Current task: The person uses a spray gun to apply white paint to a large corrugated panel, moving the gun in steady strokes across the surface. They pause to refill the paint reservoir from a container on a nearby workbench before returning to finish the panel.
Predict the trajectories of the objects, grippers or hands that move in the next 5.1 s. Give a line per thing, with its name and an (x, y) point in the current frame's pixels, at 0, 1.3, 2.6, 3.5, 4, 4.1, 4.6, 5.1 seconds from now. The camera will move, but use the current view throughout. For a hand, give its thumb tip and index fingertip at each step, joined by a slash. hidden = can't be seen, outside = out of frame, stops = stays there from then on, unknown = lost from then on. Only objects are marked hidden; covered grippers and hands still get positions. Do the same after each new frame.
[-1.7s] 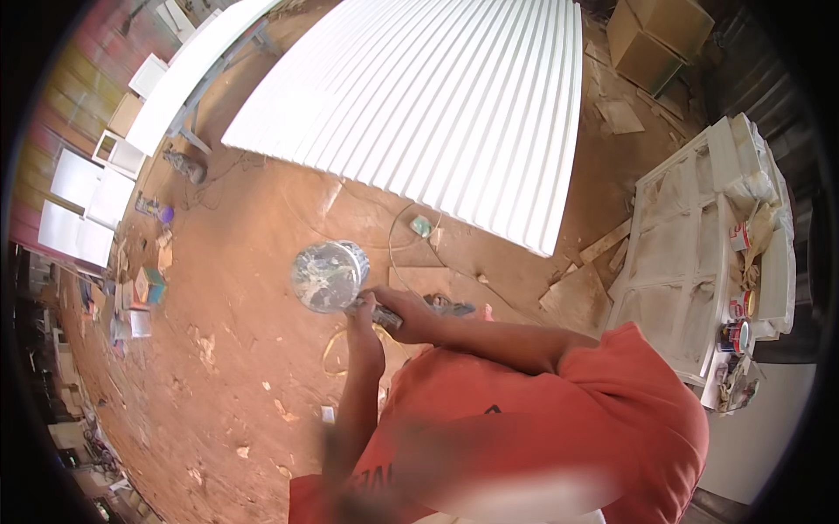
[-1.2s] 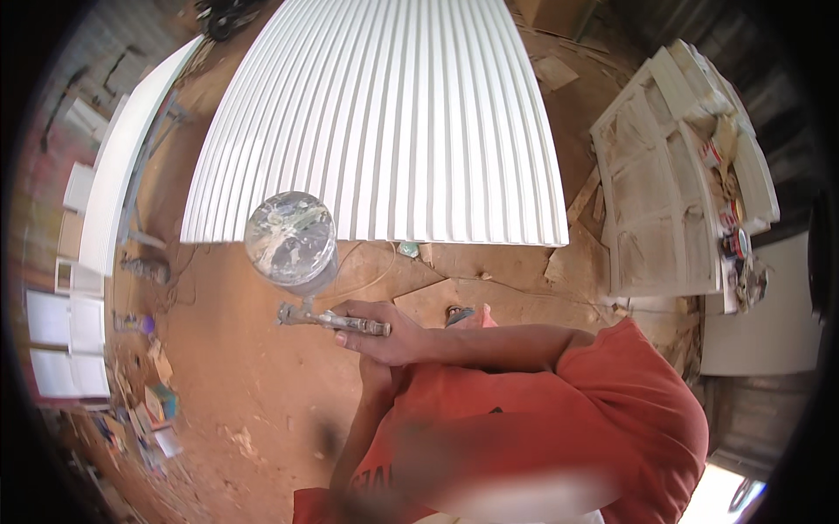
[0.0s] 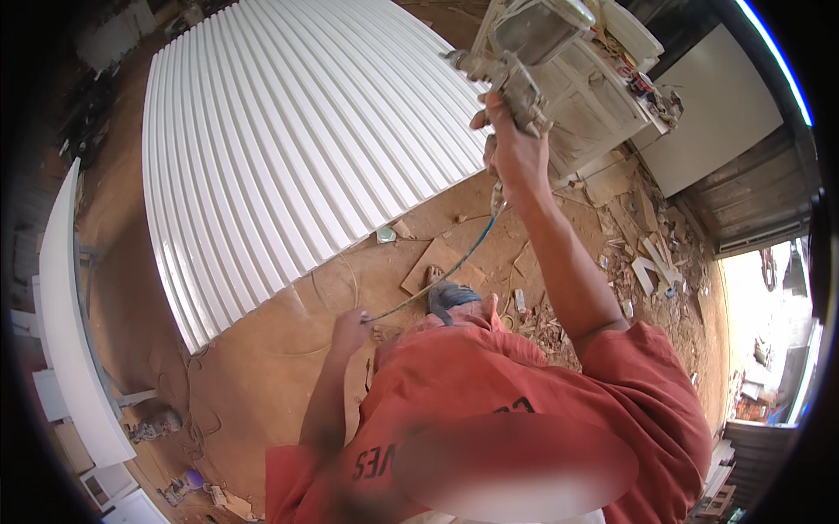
metal spray gun with paint cup: (522, 63) (573, 137) outside outside (506, 63) (526, 84) (548, 126) (469, 43)
green air hose: (439, 280) (464, 332) (423, 130) (440, 132) (466, 254) (469, 288) (461, 352) (455, 242)
left hand: (371, 321)/(366, 319) (311, 349)/(311, 364) (349, 298)/(352, 311) (337, 291)/(336, 298) (301, 358)/(301, 361) (297, 366)/(296, 369) (289, 354)/(293, 359) (309, 332)/(309, 339)
right hand: (491, 94)/(482, 100) (555, 152)/(561, 158) outside (415, 11)/(434, 18) (490, 80)/(505, 88) (510, 101)/(523, 108) (532, 148)/(544, 158) (459, 58)/(471, 64)

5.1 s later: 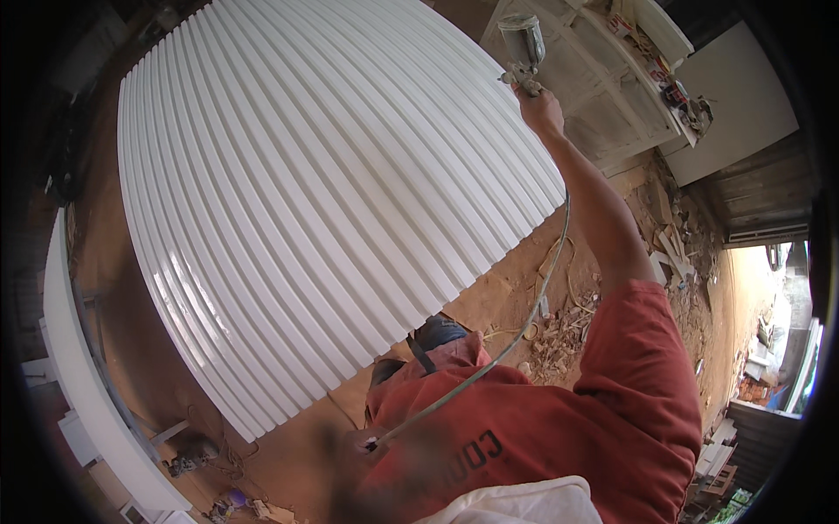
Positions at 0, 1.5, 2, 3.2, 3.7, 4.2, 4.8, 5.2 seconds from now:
metal spray gun with paint cup: (524, 63) (480, 22) (600, 156) (477, 17) (477, 25) (607, 193) (589, 184) (502, 58)
green air hose: (522, 333) hidden (532, 420) (502, 336) (500, 332) (496, 470) (498, 467) (505, 364)
right hand: (514, 86)/(524, 88) (469, 40)/(487, 49) (584, 180)/(592, 179) (461, 40)/(486, 52) (464, 52)/(485, 56) (586, 220)/(593, 220) (568, 212)/(577, 210) (488, 85)/(505, 94)

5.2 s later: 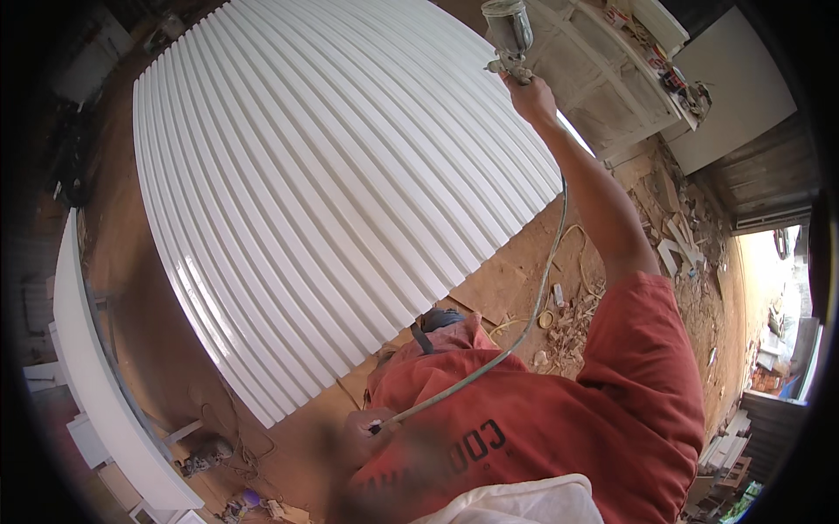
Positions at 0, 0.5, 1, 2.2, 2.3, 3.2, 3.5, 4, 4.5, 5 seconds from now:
metal spray gun with paint cup: (511, 47) outside (448, 13) (553, 141) (524, 107) outside outside (447, 50) (591, 204) (509, 121)
green air hose: (530, 325) (489, 223) (507, 253) (514, 428) (511, 395) (447, 182) (450, 185) (509, 310) (496, 474) (506, 430)
left hand: (397, 425)/(396, 430) (419, 403)/(427, 404) (411, 410)/(414, 415) (376, 457)/(378, 455) (376, 450)/(378, 449) (410, 364)/(420, 370) (412, 368)/(421, 378) (386, 416)/(389, 423) (388, 458)/(391, 452) (381, 439)/(386, 431)
right hand: (500, 71)/(516, 81) (412, 5)/(436, 12) (439, 37)/(458, 43) (541, 177)/(553, 177) (516, 144)/(534, 148) (366, 6)/(389, 8) (356, 8)/(379, 10) (442, 79)/(462, 85) (580, 246)/(589, 241) (503, 163)/(524, 167)

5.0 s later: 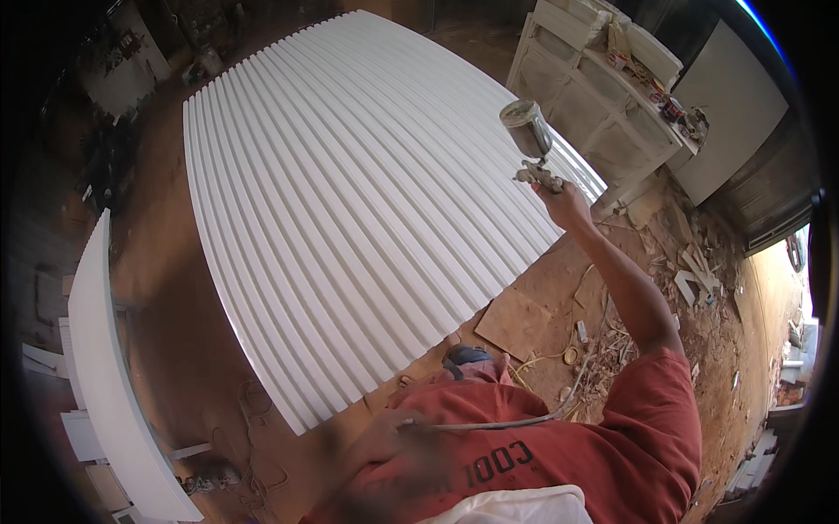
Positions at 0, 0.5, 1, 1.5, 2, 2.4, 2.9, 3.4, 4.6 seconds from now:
metal spray gun with paint cup: (535, 152) (432, 67) (431, 74) (554, 184) (572, 215) (472, 112) (407, 56) (469, 118) (437, 94)
green air hose: (551, 415) (528, 285) (532, 293) (549, 440) (549, 465) (554, 363) (509, 273) (554, 377) (554, 339)
left hand: (429, 429)/(432, 426) (442, 400)/(447, 406) (443, 401)/(450, 410) (432, 446)/(435, 445) (438, 448)/(439, 445) (442, 422)/(448, 423) (459, 392)/(465, 396) (449, 424)/(450, 423) (454, 418)/(460, 419)
right hand: (533, 186)/(548, 192) (431, 89)/(448, 91) (432, 96)/(450, 99) (554, 219)/(567, 222) (573, 255)/(583, 255) (479, 143)/(497, 149) (406, 81)/(420, 81) (474, 144)/(490, 150) (441, 122)/(459, 124)

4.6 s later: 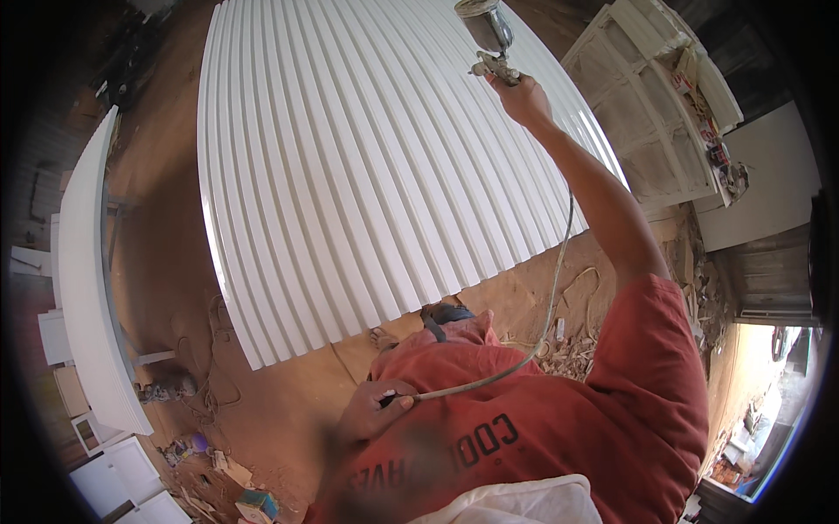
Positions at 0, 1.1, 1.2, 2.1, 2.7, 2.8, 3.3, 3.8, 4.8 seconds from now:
metal spray gun with paint cup: (492, 47) (585, 172) (597, 179) (602, 56) (577, 26) (584, 38) (644, 141) (656, 239) (654, 272)
green air hose: (537, 348) (496, 457) (496, 458) (608, 271) (611, 226) (614, 229) (623, 332) (544, 425) (552, 441)
left hand: (410, 400)/(416, 401) (383, 428)/(388, 427) (382, 429)/(387, 428) (505, 353)/(505, 360) (559, 338)/(559, 345) (559, 338)/(559, 346) (515, 365)/(510, 370) (489, 405)/(483, 409) (495, 421)/(489, 422)
right hand: (487, 77)/(506, 86) (568, 208)/(579, 215) (578, 211)/(586, 219) (596, 70)/(602, 82) (570, 37)/(581, 49) (577, 50)/(588, 63) (639, 156)/(642, 168) (637, 265)/(634, 266) (631, 291)/(624, 296)

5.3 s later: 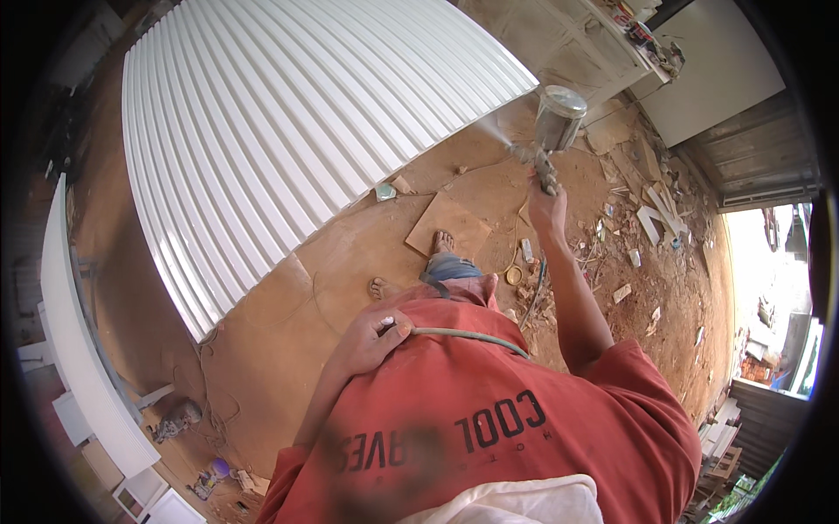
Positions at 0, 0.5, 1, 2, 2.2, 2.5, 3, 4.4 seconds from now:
metal spray gun with paint cup: (552, 140) (337, 221) (468, 92) (251, 162) (332, 95) (478, 43) (346, 81) (246, 172)
green air hose: (488, 338) (462, 344) (454, 347) (442, 353) (434, 349) (428, 341) (422, 336) (464, 239)
left hand: (408, 326)/(408, 333) (398, 336)/(398, 346) (383, 337)/(387, 348) (369, 342)/(379, 344) (368, 338)/(375, 345) (361, 330)/(369, 333) (357, 333)/(366, 336) (411, 299)/(420, 303)
right hand: (529, 173)/(529, 178) (369, 271)/(379, 263) (452, 132)/(458, 140) (273, 210)/(292, 202) (334, 146)/(356, 156) (458, 76)/(467, 94) (354, 124)/(367, 139) (289, 175)/(310, 174)

